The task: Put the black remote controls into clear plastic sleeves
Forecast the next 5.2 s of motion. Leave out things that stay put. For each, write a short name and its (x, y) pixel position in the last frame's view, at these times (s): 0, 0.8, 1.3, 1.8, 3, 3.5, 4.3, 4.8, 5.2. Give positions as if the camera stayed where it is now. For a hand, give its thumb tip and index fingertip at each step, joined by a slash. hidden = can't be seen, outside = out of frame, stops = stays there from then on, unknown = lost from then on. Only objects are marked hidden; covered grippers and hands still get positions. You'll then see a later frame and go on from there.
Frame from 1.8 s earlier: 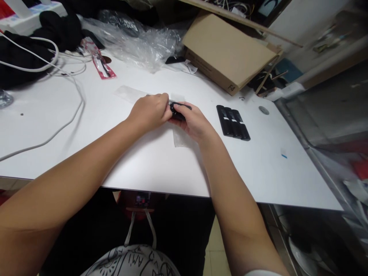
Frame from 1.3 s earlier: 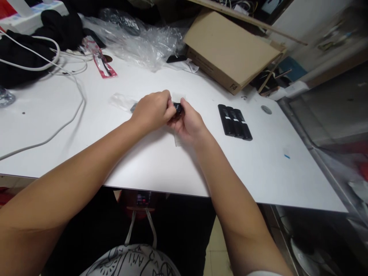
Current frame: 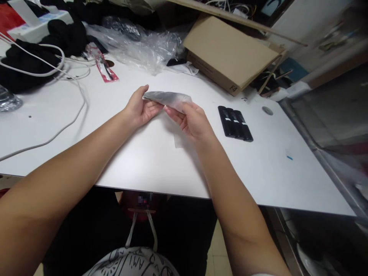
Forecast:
black remote control: (162, 99) (138, 97) (145, 101) (156, 101) (157, 100) (115, 86) (109, 92) (101, 95) (101, 95)
clear plastic sleeve: (167, 100) (146, 105) (151, 111) (162, 112) (161, 109) (119, 100) (106, 98) (96, 103) (96, 103)
left hand: (151, 83)/(159, 91) (125, 80)/(128, 76) (131, 79)/(133, 75) (138, 74)/(150, 78) (153, 79)/(157, 81) (132, 73)/(128, 72) (126, 93)/(111, 89) (174, 115)/(173, 108) (175, 108)/(160, 112)
right hand: (174, 102)/(177, 103) (161, 117)/(166, 120) (177, 111)/(179, 113) (161, 123)/(163, 125) (161, 126)/(164, 124) (165, 118)/(166, 120) (222, 117)/(226, 112) (223, 123)/(229, 116) (221, 124)/(228, 111)

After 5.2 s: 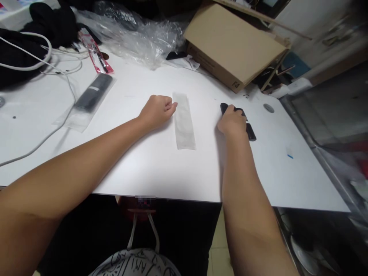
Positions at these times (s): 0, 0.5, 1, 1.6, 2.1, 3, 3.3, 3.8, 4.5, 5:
black remote control: (228, 118) (219, 112) (230, 110) (228, 111) (230, 108) (211, 143) (211, 139) (217, 142) (213, 133) (208, 131)
clear plastic sleeve: (183, 121) (183, 121) (183, 121) (183, 121) (185, 120) (185, 106) (184, 106) (184, 105) (179, 101) (180, 100)
left hand: (176, 106)/(160, 111) (177, 108)/(178, 108) (187, 144)/(187, 136) (180, 141)/(182, 142) (185, 133)/(185, 136) (184, 117)/(186, 119) (184, 116)/(186, 117) (181, 114)/(184, 116) (183, 114)/(187, 114) (181, 116)/(184, 112)
right hand: (223, 123)/(230, 109) (218, 121)/(221, 113) (229, 110)/(229, 106) (227, 108)/(229, 105) (226, 102)/(228, 106) (203, 139)/(188, 126) (201, 132)/(191, 116) (206, 136)/(194, 120) (202, 123)/(199, 115) (198, 121)/(200, 115)

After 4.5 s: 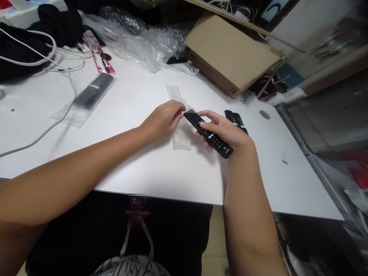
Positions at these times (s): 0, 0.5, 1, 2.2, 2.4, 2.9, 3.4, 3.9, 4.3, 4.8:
black remote control: (208, 134) (204, 132) (199, 132) (190, 125) (189, 126) (191, 120) (188, 120) (188, 121) (188, 121) (187, 118)
clear plastic sleeve: (177, 102) (177, 101) (180, 102) (166, 93) (166, 95) (167, 96) (159, 91) (157, 90) (157, 92) (158, 93)
left hand: (180, 115)/(184, 115) (178, 116)/(181, 113) (177, 117)/(178, 120) (178, 92)/(180, 96) (180, 100)/(180, 90) (179, 98)/(179, 90) (171, 93)/(170, 79) (174, 99)/(173, 88) (175, 100)/(174, 91) (172, 96)/(173, 90)
right hand: (198, 124)/(196, 117) (194, 121)/(197, 117) (188, 122)/(195, 119) (182, 115)/(195, 115) (180, 117)/(191, 114) (192, 119)/(186, 111) (187, 119)/(187, 113) (186, 120)/(187, 115) (186, 119)/(186, 115) (193, 120)/(186, 114)

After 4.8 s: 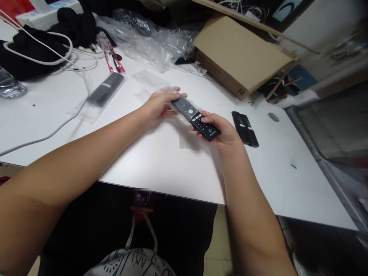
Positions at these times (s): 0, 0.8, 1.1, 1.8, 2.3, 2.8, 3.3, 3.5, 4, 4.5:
black remote control: (195, 117) (189, 111) (187, 108) (184, 102) (179, 98) (177, 98) (176, 96) (176, 96) (179, 99) (175, 99)
clear plastic sleeve: (167, 93) (170, 95) (171, 95) (172, 94) (173, 95) (171, 94) (171, 94) (171, 94) (178, 99) (180, 101)
left hand: (181, 95)/(181, 90) (178, 91)/(178, 92) (177, 84)/(177, 87) (171, 82)/(174, 84) (168, 83)/(175, 85) (171, 84)/(175, 85) (169, 83)/(174, 85) (167, 83)/(171, 84) (167, 83)/(172, 86) (164, 89)/(169, 85)
right hand: (201, 120)/(194, 114) (197, 120)/(197, 112) (198, 113)/(203, 114) (201, 106)/(202, 107) (201, 103)/(200, 107) (198, 107)/(202, 110) (201, 105)/(202, 108) (200, 105)/(200, 109) (199, 104)/(199, 109) (197, 104)/(194, 108)

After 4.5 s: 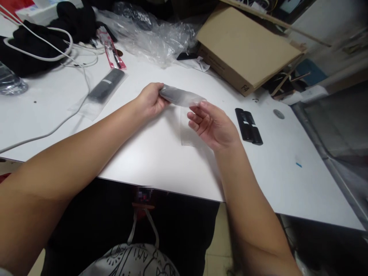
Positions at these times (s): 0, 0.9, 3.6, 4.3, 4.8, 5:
black remote control: (177, 96) (179, 98) (117, 87) (116, 88) stops
clear plastic sleeve: (182, 97) (181, 110) (112, 94) (111, 96) stops
left hand: (165, 85)/(171, 80) (172, 70)/(173, 86) (142, 82)/(131, 78) (146, 76)/(148, 64) (194, 105)/(193, 110) (192, 109)/(190, 112)
right hand: (200, 100)/(197, 104) (176, 126)/(180, 124) (233, 108)/(233, 105) (238, 124)/(252, 125) unknown

